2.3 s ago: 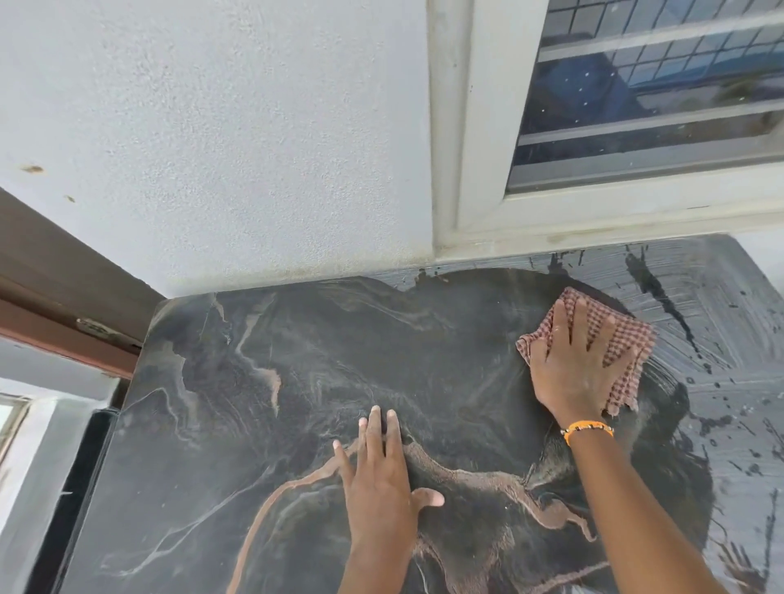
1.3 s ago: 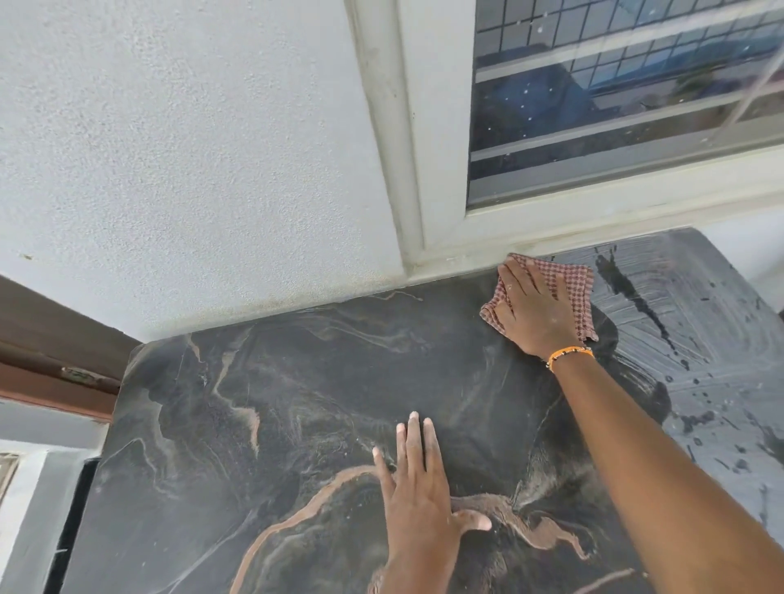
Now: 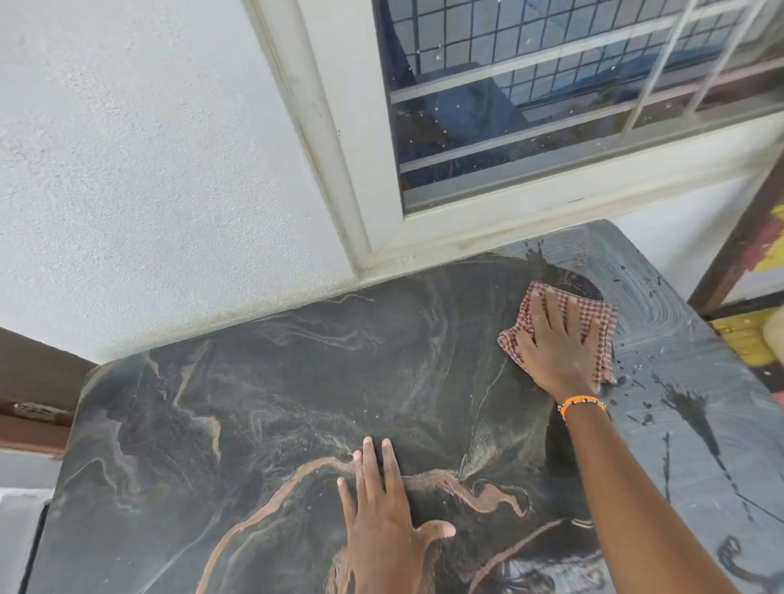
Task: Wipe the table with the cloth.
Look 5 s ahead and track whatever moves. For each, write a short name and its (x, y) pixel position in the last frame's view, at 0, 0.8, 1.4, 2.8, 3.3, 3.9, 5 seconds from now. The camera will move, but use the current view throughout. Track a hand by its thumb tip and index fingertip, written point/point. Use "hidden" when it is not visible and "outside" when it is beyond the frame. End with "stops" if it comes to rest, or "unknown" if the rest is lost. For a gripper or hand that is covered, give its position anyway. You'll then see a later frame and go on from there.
red and white checkered cloth: (561, 333) (632, 425) (529, 495) (679, 403) (653, 301) (497, 283) (613, 348)
left hand: (466, 523)/(389, 482) outside/(409, 502) outside/(433, 499) (643, 472)/(556, 394) (623, 402)/(531, 345) (608, 410)/(523, 347) (610, 468)/(495, 415)
right hand: (519, 328)/(537, 293) (585, 427)/(599, 380) (498, 525)/(480, 470) (641, 422)/(629, 378) (620, 312)/(621, 273) (471, 304)/(456, 273) (571, 362)/(563, 319)

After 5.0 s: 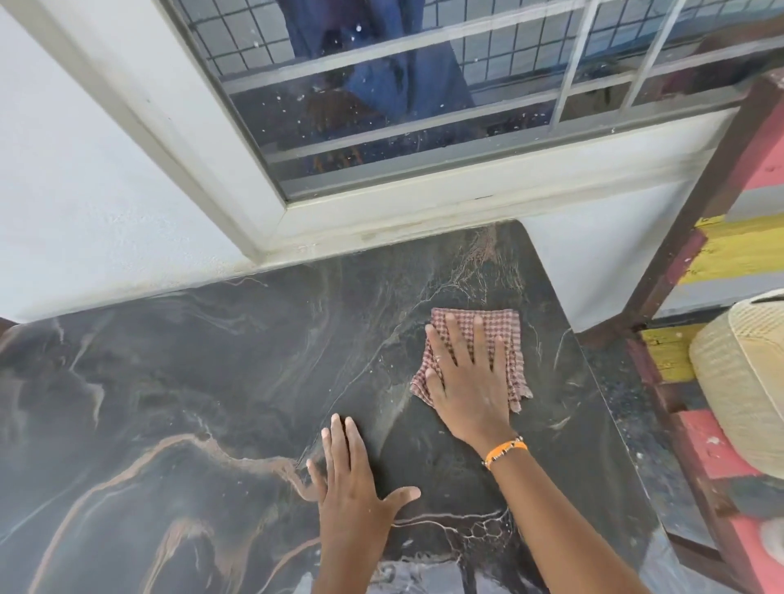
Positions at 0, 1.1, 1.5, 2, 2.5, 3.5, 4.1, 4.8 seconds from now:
red and white checkered cloth: (474, 358) (486, 473) (347, 540) outside outside outside outside outside
left hand: (423, 476)/(338, 413) outside/(307, 552) outside outside outside outside outside outside
right hand: (431, 368)/(433, 324) (436, 478)/(468, 425) (316, 584)/(310, 511) outside/(633, 544) outside outside outside outside

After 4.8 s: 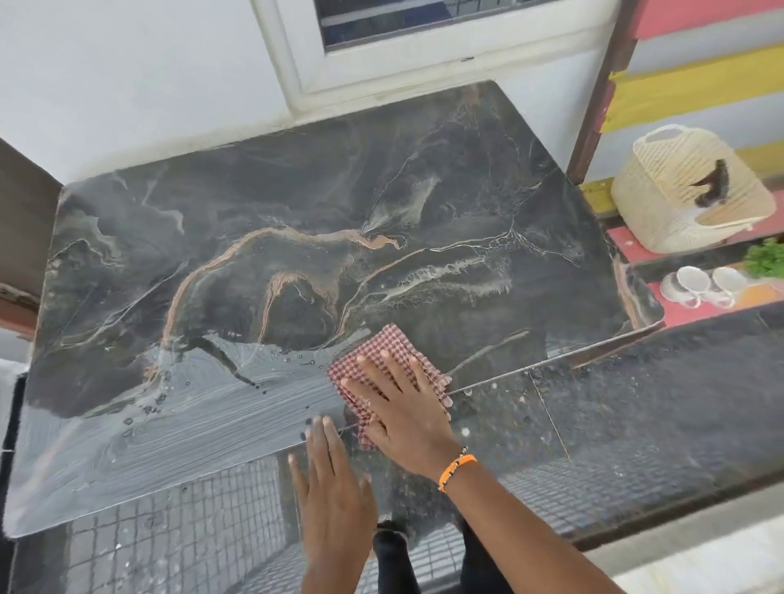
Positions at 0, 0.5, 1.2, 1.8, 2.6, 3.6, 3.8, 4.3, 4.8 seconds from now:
red and white checkered cloth: (388, 382) (617, 313) (374, 383) (364, 323) (358, 275) (274, 222) (212, 275) (252, 304) (153, 356)
left hand: (366, 489)/(329, 424) (448, 457)/(404, 400) (353, 475)/(283, 447) (296, 498)/(237, 457) (238, 453)/(151, 412) (258, 451)/(179, 374) (260, 452)/(167, 380) (260, 446)/(150, 409) (160, 484)/(41, 464)
right hand: (371, 419)/(349, 379) (598, 329)/(592, 289) (342, 420)/(330, 375) (335, 337)/(335, 302) (340, 284)/(337, 253) (253, 248)/(244, 216) (194, 307)/(174, 276) (248, 336)/(218, 310) (146, 393)/(113, 366)

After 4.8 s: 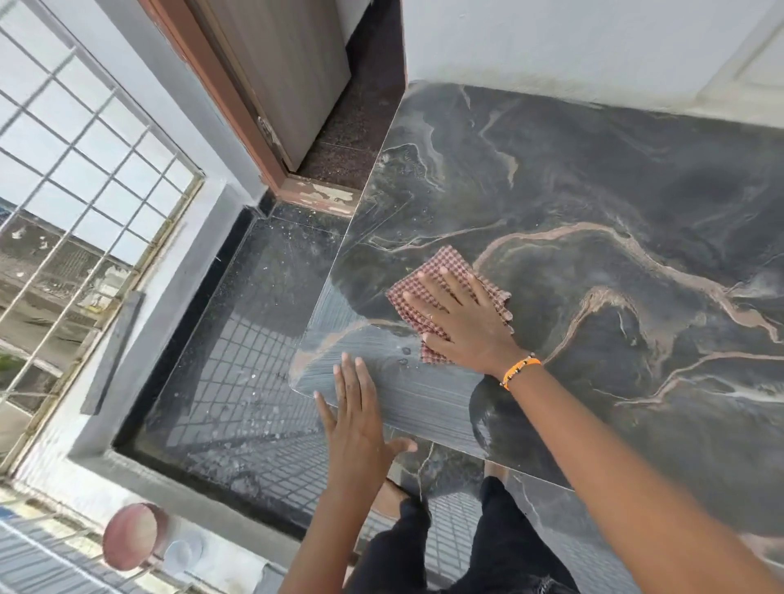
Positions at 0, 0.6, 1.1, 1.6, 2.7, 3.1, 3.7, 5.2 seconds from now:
red and white checkered cloth: (447, 303) (435, 324) (402, 193) (416, 244) (473, 397) (369, 401) (342, 400) (622, 479)
left hand: (421, 434)/(352, 359) (371, 411)/(316, 329) (358, 406)/(285, 330) (360, 405)/(288, 328) (292, 440)/(288, 378) (268, 441)/(286, 375) (308, 447)/(317, 408) (560, 586)/(568, 514)
right hand: (425, 333)/(410, 292) (394, 323)/(427, 289) (373, 217)/(371, 181) (399, 274)/(388, 236) (443, 396)/(468, 355) (340, 384)/(381, 351) (331, 432)/(312, 384) (572, 498)/(565, 440)

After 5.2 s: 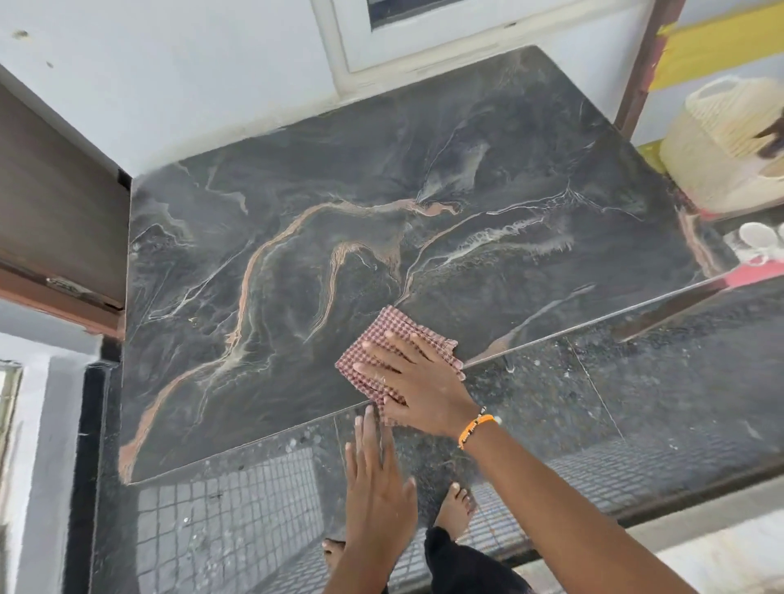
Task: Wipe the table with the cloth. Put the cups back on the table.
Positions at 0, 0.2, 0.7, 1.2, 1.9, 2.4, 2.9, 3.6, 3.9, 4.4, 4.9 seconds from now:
red and white checkered cloth: (397, 360) (489, 329) (674, 266) (673, 312) (746, 192) (757, 141) (758, 132) (715, 150) (700, 159) stops
left hand: (409, 467)/(374, 410) (462, 494)/(443, 419) (526, 427)/(524, 361) (632, 403)/(615, 360) outside outside outside/(780, 98) (727, 134)/(720, 127) (747, 132)/(742, 127) (760, 202)/(774, 195) (773, 266)/(757, 264)
right hand: (387, 399)/(361, 362) (483, 362)/(456, 325) (658, 275)/(657, 243) (730, 281)/(706, 274) outside outside outside (774, 120)/(751, 104) (776, 141)/(747, 142) outside outside

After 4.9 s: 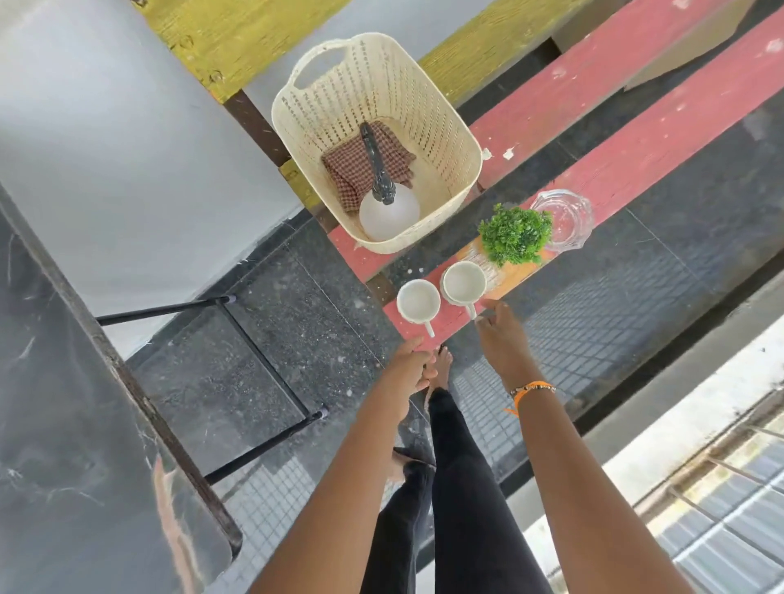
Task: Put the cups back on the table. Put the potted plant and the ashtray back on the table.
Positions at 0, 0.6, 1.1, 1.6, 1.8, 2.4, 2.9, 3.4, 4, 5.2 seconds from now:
white ceramic cup: (418, 303) (403, 308) (99, 378) outside outside outside outside outside outside hidden
white ceramic cup: (463, 284) (449, 296) (135, 344) outside outside outside outside outside outside hidden
left hand: (428, 356)/(428, 338) (403, 319)/(416, 325) (106, 418)/(143, 412) outside outside outside outside outside outside outside
right hand: (481, 318)/(478, 301) (452, 307)/(447, 323) (153, 372)/(153, 420) outside outside outside outside outside outside outside

